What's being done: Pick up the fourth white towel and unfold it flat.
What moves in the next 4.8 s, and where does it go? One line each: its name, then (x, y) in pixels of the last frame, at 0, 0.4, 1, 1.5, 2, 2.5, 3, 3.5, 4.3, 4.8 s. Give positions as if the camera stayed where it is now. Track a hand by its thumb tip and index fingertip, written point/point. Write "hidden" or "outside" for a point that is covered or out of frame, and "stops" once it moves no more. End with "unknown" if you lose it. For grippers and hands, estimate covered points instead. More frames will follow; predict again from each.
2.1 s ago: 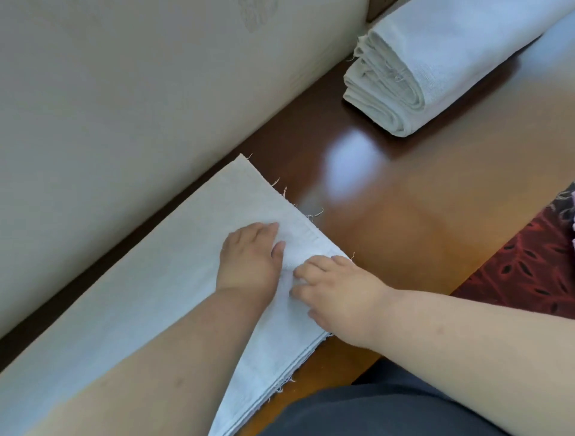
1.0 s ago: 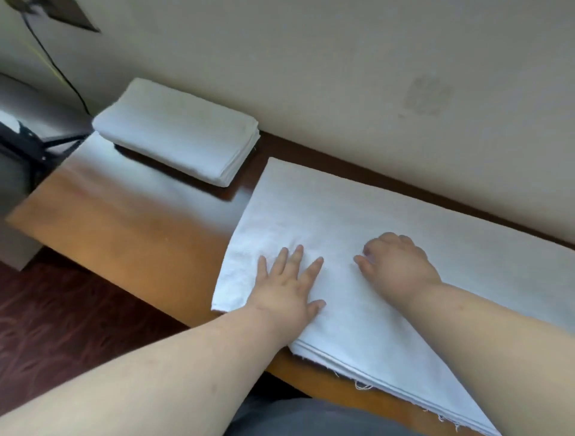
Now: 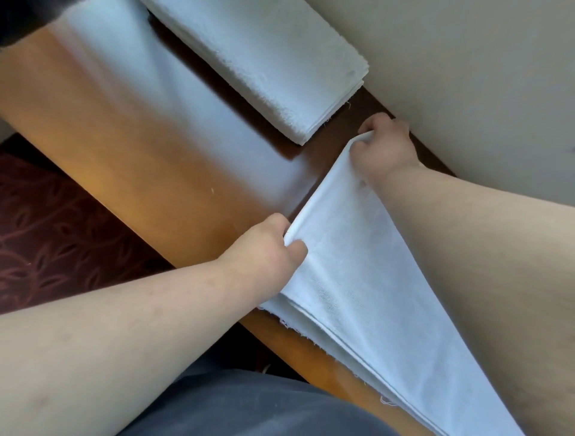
white towel: (418, 333) (423, 351) (454, 301) (448, 314) (445, 294) (490, 310) (507, 393) (526, 403) (573, 364) (475, 278)
left hand: (294, 239)/(284, 246) (282, 228)/(273, 225) (259, 232)/(276, 242) (269, 226)/(258, 213) (364, 342)/(369, 321) outside/(530, 430) outside outside outside unknown
right hand: (367, 142)/(362, 133) (344, 146)/(364, 114) (274, 271)/(267, 262) (297, 279)/(295, 263) (470, 430)/(484, 403) outside outside outside outside (340, 315)/(354, 297)

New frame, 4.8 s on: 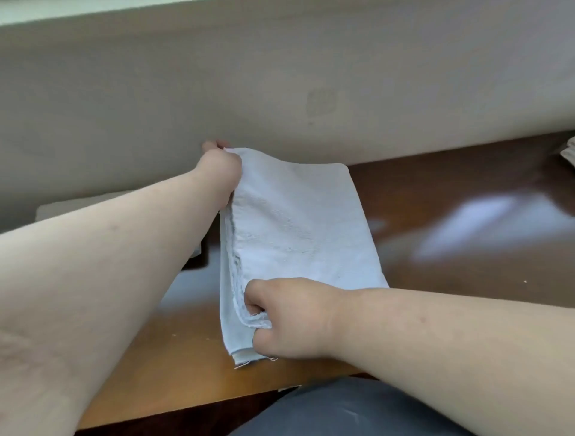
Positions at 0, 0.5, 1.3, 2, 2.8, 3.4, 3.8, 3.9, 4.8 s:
white towel: (296, 243) (285, 253) (288, 251) (333, 233) (363, 251) (363, 258) (360, 258) (360, 256) (351, 252)
right hand: (258, 328)/(256, 313) (240, 344)/(234, 313) (348, 170)/(349, 165) (403, 192)/(412, 202) (445, 296)/(449, 265) (397, 350)/(389, 301) (422, 346)/(414, 288) (422, 337)/(411, 286) (375, 196)/(381, 175)

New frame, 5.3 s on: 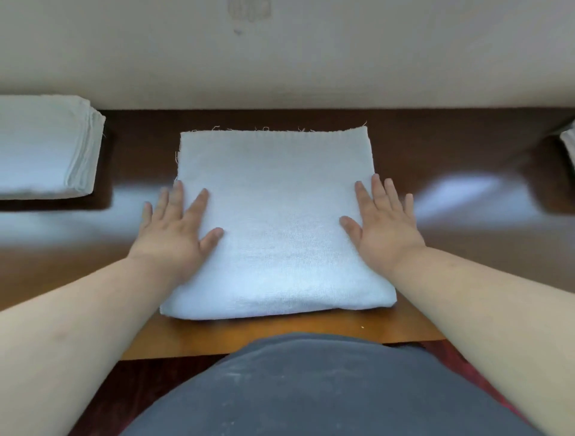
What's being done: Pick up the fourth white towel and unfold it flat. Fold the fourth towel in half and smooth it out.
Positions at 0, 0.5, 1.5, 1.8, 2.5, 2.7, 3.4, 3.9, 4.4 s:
white towel: (279, 216) (275, 226) (279, 229) (278, 228) (278, 240) (277, 242) (276, 258) (275, 205) (280, 195)
left hand: (218, 222)/(201, 187) (186, 336)/(193, 299) (155, 323)/(188, 307) (182, 316)/(187, 296) (170, 343)/(178, 323) (172, 357)/(175, 321) (160, 356)/(173, 333) (151, 175)/(169, 176) (188, 170)/(186, 172)
right hand: (344, 214)/(358, 181) (370, 324)/(372, 277) (380, 276)/(391, 279) (370, 313)/(377, 289) (374, 329)/(372, 308) (374, 357)/(375, 305) (393, 342)/(375, 318) (392, 179)/(391, 177) (364, 164)/(370, 162)

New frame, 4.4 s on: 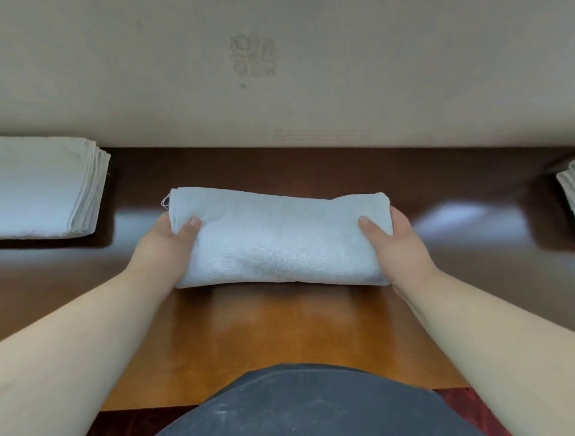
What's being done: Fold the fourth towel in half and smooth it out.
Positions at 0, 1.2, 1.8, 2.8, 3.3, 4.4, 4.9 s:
white towel: (281, 239) (278, 242) (279, 237) (287, 250) (293, 242) outside outside
left hand: (191, 214)/(189, 214) (262, 245)/(247, 204) (266, 260)/(254, 204) (272, 243)/(273, 212) (219, 235)/(177, 215) outside outside
right hand: (365, 212)/(370, 206) (289, 236)/(310, 190) (309, 220)/(312, 189) (322, 230)/(318, 202) (348, 219)/(370, 189) (174, 238)/(202, 234) (32, 149)/(54, 156)

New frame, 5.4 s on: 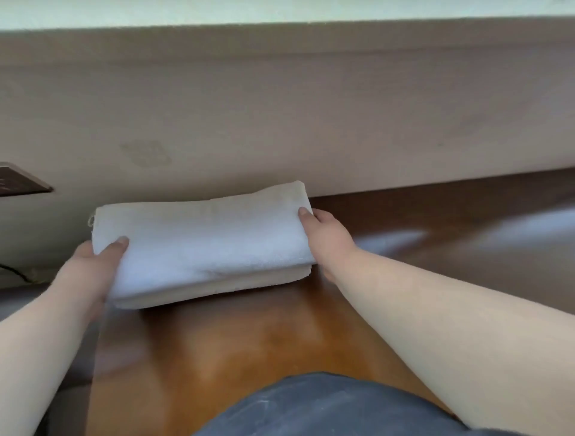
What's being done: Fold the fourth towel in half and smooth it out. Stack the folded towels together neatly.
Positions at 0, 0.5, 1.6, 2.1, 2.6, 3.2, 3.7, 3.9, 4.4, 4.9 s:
left hand: (120, 234)/(107, 243) (119, 242)/(108, 242) (274, 300)/(261, 270) unknown
right hand: (304, 206)/(298, 211) (304, 214)/(304, 231) (379, 304)/(392, 252) unknown

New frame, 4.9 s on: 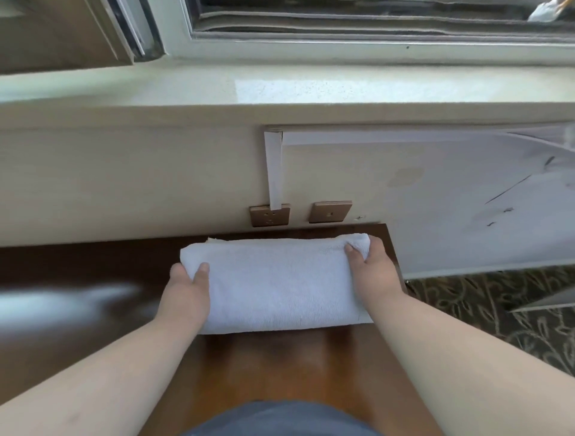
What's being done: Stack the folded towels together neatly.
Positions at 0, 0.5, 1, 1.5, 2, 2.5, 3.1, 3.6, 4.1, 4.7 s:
white towel: (280, 283) (282, 282) (282, 283) (284, 284) (281, 287) (283, 282) (228, 277) outside outside outside
left hand: (200, 262)/(190, 273) (215, 255)/(190, 275) (220, 261)/(199, 279) (217, 272)/(177, 241) (218, 286)/(187, 256) (227, 291)/(218, 299) (145, 303)/(142, 295) outside outside outside
right hand: (352, 243)/(360, 238) (344, 235)/(367, 254) (345, 260)/(360, 266) (350, 276)/(375, 235) (344, 288)/(367, 256) (331, 293)/(339, 301) (281, 290)/(300, 279) outside outside outside

